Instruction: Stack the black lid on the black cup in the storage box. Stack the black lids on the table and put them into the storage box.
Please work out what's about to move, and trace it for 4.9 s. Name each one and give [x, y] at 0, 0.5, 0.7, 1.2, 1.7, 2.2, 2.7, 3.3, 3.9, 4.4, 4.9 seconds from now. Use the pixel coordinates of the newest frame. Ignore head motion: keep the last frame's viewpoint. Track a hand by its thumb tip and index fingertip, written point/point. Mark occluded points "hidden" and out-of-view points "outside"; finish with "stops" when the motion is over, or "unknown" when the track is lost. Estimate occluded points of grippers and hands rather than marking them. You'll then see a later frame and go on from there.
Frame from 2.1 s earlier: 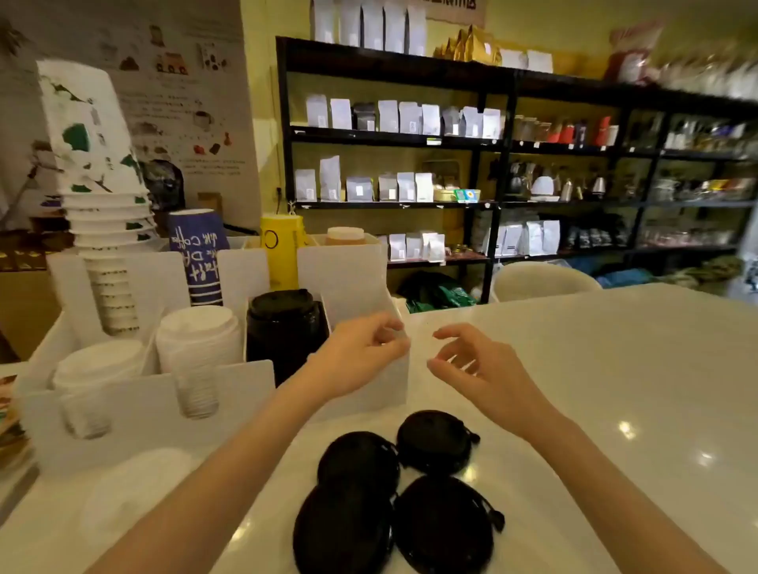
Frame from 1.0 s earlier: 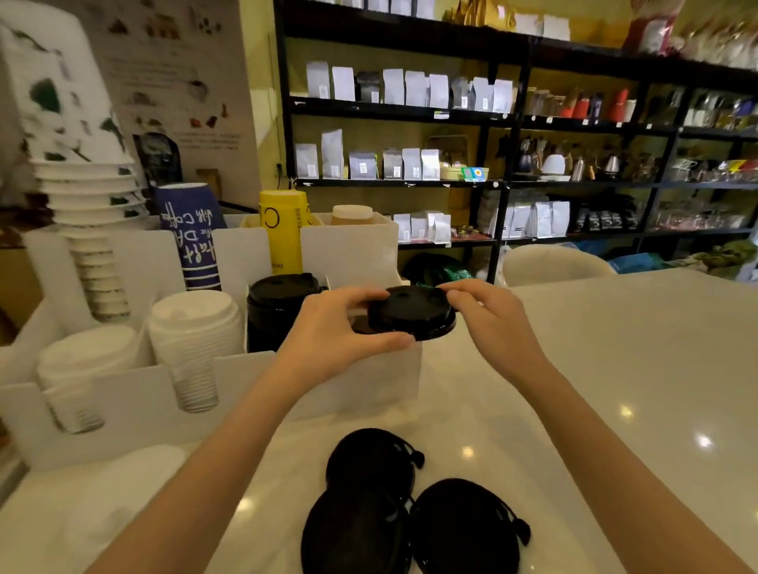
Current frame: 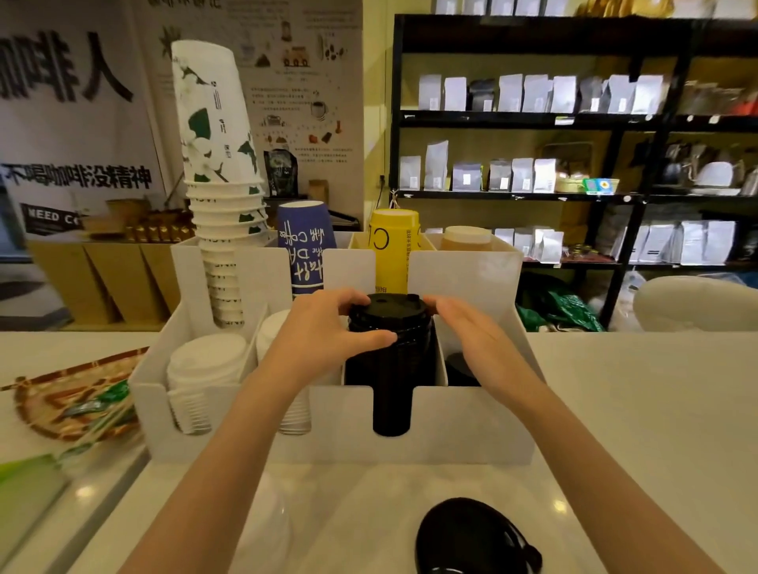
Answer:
black cup lid: outside outside outside outside outside outside [389, 468] [398, 300] [390, 307] [389, 311] [393, 316]
left hand: [393, 333]/[376, 296] [393, 340]/[378, 306] [397, 336]/[384, 301] [456, 360]/[466, 328] outside/[465, 563] outside/[422, 546] [388, 572]/[354, 434] [411, 325]/[385, 272] [403, 320]/[372, 282] [397, 325]/[383, 301] [413, 316]/[398, 270]
right hand: [439, 298]/[413, 299] [413, 340]/[404, 299] [426, 348]/[432, 293] [510, 531]/[504, 444] outside outside/[457, 562] [388, 545]/[400, 410] [420, 312]/[431, 270] [432, 310]/[419, 285] [424, 319]/[406, 295] [478, 386]/[492, 318]

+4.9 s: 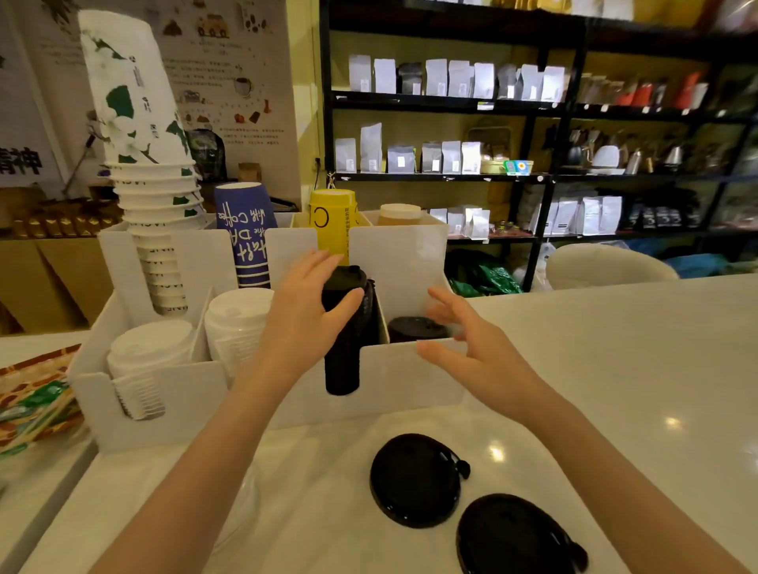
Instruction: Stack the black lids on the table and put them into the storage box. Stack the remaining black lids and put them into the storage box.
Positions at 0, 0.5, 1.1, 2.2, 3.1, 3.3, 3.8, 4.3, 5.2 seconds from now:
black cup lid: [516, 541] [516, 541] [515, 548] [389, 278] [335, 275] stops
left hand: [358, 284]/[341, 244] [516, 456]/[509, 372] outside/[523, 503] [389, 313]/[364, 249] [349, 282]/[318, 261] [346, 284]/[323, 258] [343, 290]/[314, 259] [342, 291]/[320, 284] [435, 459]/[424, 397]
right hand: [415, 337]/[425, 281] [537, 501]/[546, 412] outside/[541, 539] [408, 301]/[419, 260] [369, 275]/[363, 253] [371, 273]/[355, 257] [363, 287]/[358, 260] [357, 317]/[364, 265] [425, 512]/[435, 423]

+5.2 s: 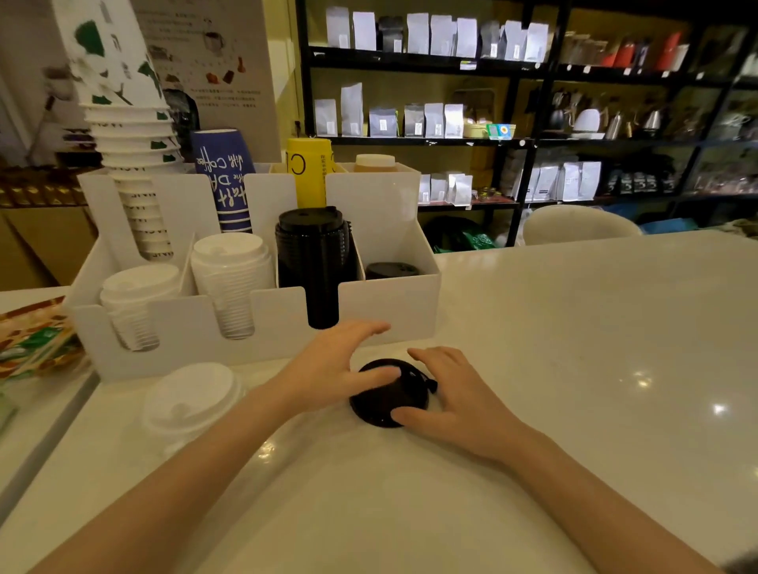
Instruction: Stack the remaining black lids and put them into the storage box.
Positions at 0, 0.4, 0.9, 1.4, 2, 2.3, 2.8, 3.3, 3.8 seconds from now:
black cup lid: [390, 392] [388, 388] [378, 321] [338, 211] [312, 212] [315, 214] [311, 214] [314, 216] [303, 214]
left hand: [401, 368]/[393, 323] [400, 429]/[392, 354] [398, 356]/[385, 275] [353, 236]/[321, 172] [334, 221]/[297, 180] [338, 221]/[299, 184] [330, 225]/[301, 191] [332, 229]/[302, 202] [255, 247]/[227, 208]
right hand: [393, 410]/[403, 345] [398, 412]/[402, 367] [393, 345]/[400, 294] [355, 222]/[362, 182] [339, 215]/[333, 190] [338, 220]/[332, 193] [332, 232]/[331, 194] [330, 238]/[321, 202] [292, 256]/[299, 186]

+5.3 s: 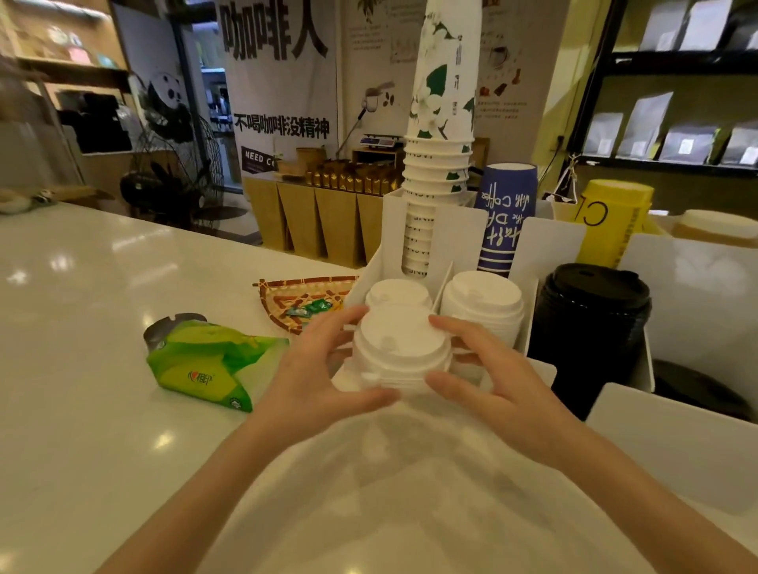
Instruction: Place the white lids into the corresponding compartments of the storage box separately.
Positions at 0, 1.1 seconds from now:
small stack of white lids: [402, 346] [399, 283]
left hand: [403, 399]/[380, 305] [392, 310]/[383, 262]
right hand: [427, 377]/[422, 312] [407, 285]/[410, 263]

